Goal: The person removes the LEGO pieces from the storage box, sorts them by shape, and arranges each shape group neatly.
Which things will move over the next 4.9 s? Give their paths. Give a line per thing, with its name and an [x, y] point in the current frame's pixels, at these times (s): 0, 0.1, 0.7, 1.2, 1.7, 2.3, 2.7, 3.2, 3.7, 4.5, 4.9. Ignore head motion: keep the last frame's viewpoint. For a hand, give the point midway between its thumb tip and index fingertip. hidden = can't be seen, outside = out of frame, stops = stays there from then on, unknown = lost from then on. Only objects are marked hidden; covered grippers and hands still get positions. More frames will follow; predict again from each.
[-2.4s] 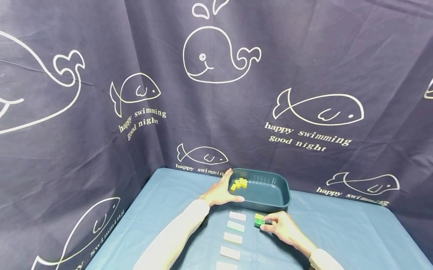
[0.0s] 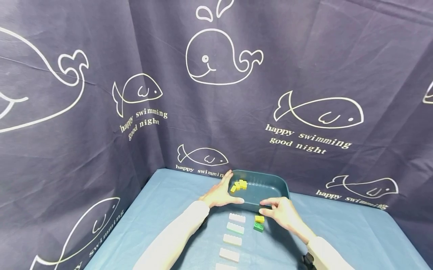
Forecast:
right hand: [263, 209] [263, 205] [255, 190] [250, 189] [248, 189] [248, 187] [248, 187] [249, 187] [250, 185] [254, 183] [256, 186]

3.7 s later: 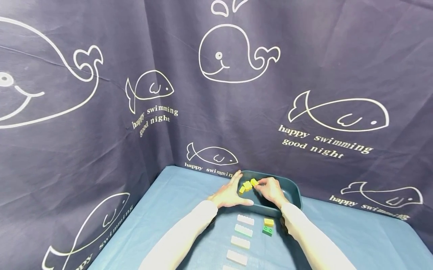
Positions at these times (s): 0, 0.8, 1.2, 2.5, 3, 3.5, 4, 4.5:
yellow LEGO brick: [254, 182] [259, 181] [260, 184] [267, 200] [269, 210] [268, 223] [269, 232] [269, 236]
right hand: [260, 186] [264, 185] [266, 188] [273, 205] [275, 216] [274, 228] [275, 236] [275, 241]

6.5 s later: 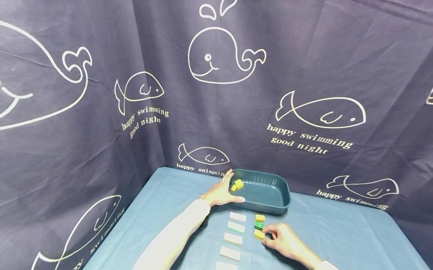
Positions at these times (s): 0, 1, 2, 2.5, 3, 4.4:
right hand: [266, 241] [263, 201] [246, 186] [244, 187] [248, 188] [252, 187]

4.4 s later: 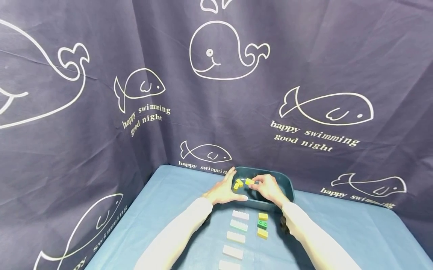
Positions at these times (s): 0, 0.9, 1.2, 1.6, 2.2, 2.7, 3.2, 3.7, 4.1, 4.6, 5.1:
yellow LEGO brick: [249, 182] [256, 187] [260, 190] [262, 199] [264, 218] [264, 236] [262, 244] stops
right hand: [254, 186] [261, 191] [264, 194] [267, 204] [268, 223] [269, 243] [268, 252] stops

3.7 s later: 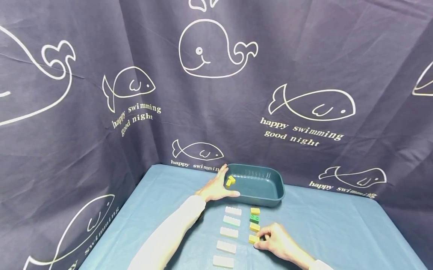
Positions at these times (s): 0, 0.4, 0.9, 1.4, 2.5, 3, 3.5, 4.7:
right hand: [259, 247] [258, 246] [258, 245] [257, 245] [260, 240] [260, 205] [246, 184] [236, 183]

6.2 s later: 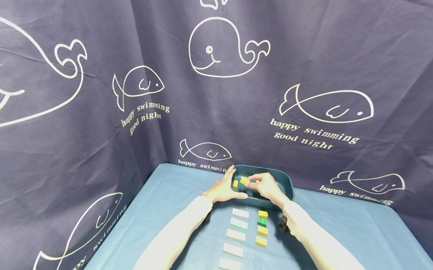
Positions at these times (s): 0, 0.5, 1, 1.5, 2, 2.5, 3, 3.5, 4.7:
yellow LEGO brick: [245, 181] [255, 195] [261, 219] [261, 243] [260, 252] stops
right hand: [250, 184] [261, 198] [266, 223] [267, 248] [267, 259] [266, 261] [266, 260] [268, 247] [245, 189]

